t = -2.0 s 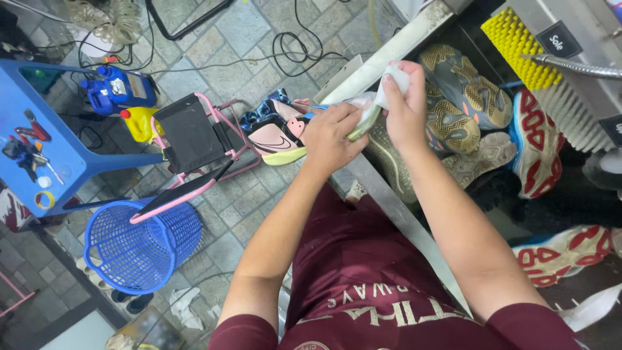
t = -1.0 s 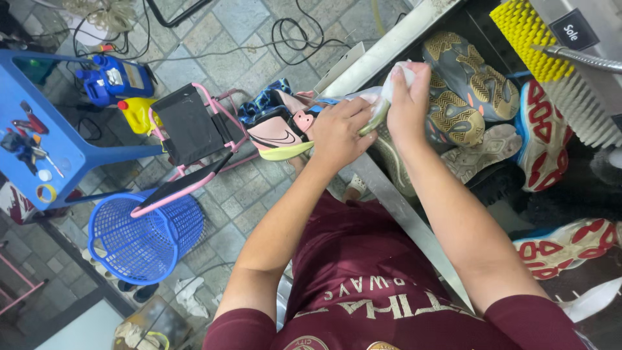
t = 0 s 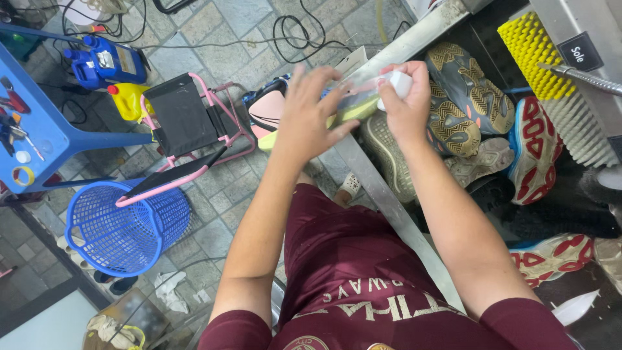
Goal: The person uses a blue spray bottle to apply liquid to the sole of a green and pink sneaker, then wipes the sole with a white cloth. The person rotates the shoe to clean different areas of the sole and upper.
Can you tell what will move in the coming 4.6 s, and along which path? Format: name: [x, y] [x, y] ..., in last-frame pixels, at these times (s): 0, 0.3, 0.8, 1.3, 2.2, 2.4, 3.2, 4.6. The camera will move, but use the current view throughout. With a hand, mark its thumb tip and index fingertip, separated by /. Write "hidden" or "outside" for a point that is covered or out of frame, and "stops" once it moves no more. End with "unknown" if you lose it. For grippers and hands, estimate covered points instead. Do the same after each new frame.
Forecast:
pink and green sneaker: [328, 110] [327, 111] [330, 107] [332, 95] [335, 88] [335, 88] [337, 88] [338, 93]
white cleaning sponge: [396, 86] [403, 80] [383, 90] [375, 66] [360, 111] [371, 97] [354, 140] [354, 126]
left hand: [350, 126]/[343, 79] [322, 125]/[288, 105] [338, 122]/[306, 113] [336, 106]/[302, 105] [335, 103]/[301, 102] [336, 102]/[302, 99] [338, 102]/[306, 100] [336, 113]/[314, 99]
right hand: [384, 84]/[398, 75] [392, 71]/[405, 63] [375, 100]/[392, 76] [361, 77]/[380, 52] [352, 114]/[354, 100] [365, 100]/[367, 83] [349, 132]/[355, 123] [347, 120]/[353, 115]

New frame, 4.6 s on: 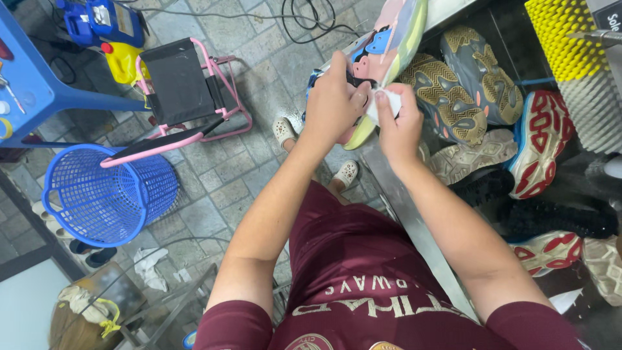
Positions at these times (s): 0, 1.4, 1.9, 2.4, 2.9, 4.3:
pink and green sneaker: [374, 66] [382, 66] [374, 73] [359, 75] [360, 81] [411, 88]
white cleaning sponge: [384, 105] [361, 149] [420, 108] [426, 124] [421, 94] [487, 109]
left hand: [368, 88]/[347, 70] [362, 82]/[342, 68] [359, 83]/[336, 72] [338, 121]/[331, 92] [356, 106]/[346, 88] [413, 120]/[401, 59]
right hand: [378, 97]/[384, 93] [354, 142]/[364, 135] [417, 105]/[424, 99] [426, 129]/[422, 117] [428, 82]/[427, 76] [495, 87]/[497, 86]

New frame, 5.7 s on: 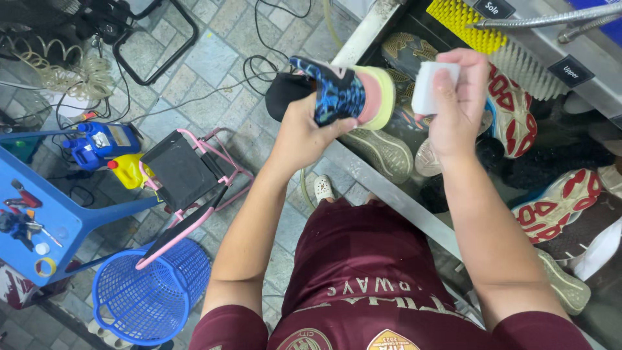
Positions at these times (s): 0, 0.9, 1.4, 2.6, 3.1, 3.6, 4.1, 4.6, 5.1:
pink and green sneaker: [350, 95] [328, 100] [331, 96] [335, 99] [337, 100] [343, 105] [346, 107] [357, 88] [359, 92]
white cleaning sponge: [434, 87] [341, 112] [319, 148] [327, 113] [354, 107] [346, 90] [364, 108] [387, 112] [383, 143]
left hand: [353, 124]/[346, 111] [311, 128]/[329, 126] [298, 121]/[324, 124] [304, 118]/[323, 133] [306, 122]/[324, 133] [336, 151]/[339, 131] [337, 113]/[343, 107] [357, 99]/[364, 99] [355, 100]/[360, 101]
right hand: [434, 82]/[441, 70] [336, 136]/[341, 120] [324, 159]/[321, 148] [322, 138]/[325, 126] [345, 123]/[353, 109] [339, 111]/[339, 94] [360, 120]/[361, 104] [379, 135]/[376, 116] [383, 150]/[374, 139]

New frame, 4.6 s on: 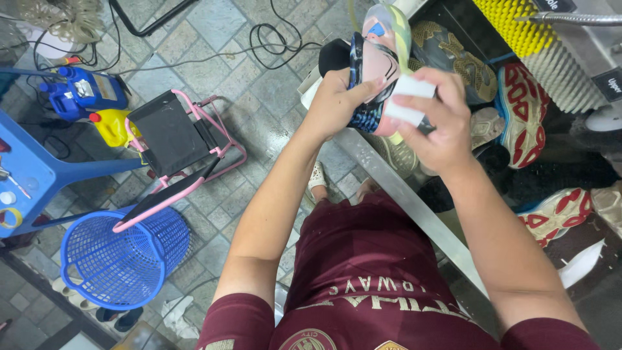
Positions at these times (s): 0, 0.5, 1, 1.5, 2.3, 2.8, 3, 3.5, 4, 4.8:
pink and green sneaker: [379, 70] [381, 75] [385, 59] [366, 98] [366, 114] [357, 112] [356, 110] [351, 116] [352, 114] [360, 81]
white cleaning sponge: [410, 100] [400, 133] [419, 86] [403, 106] [385, 64] [353, 115] [378, 90] [378, 130] [392, 99] [359, 122]
left hand: [378, 82]/[384, 83] [375, 84]/[379, 85] [383, 62]/[387, 60] [380, 43]/[370, 73] [359, 44]/[369, 69] [330, 53]/[346, 76] [325, 56]/[343, 71] [313, 67]/[333, 68] [338, 116]/[350, 107] [312, 102]/[331, 78]
right hand: [396, 124]/[398, 103] [398, 141]/[392, 127] [402, 106]/[404, 101] [395, 118]/[395, 111] [371, 90]/[374, 74] [357, 125]/[352, 112] [371, 108]/[369, 93] [373, 146]/[369, 132] [386, 116]/[386, 99] [352, 134]/[358, 116]

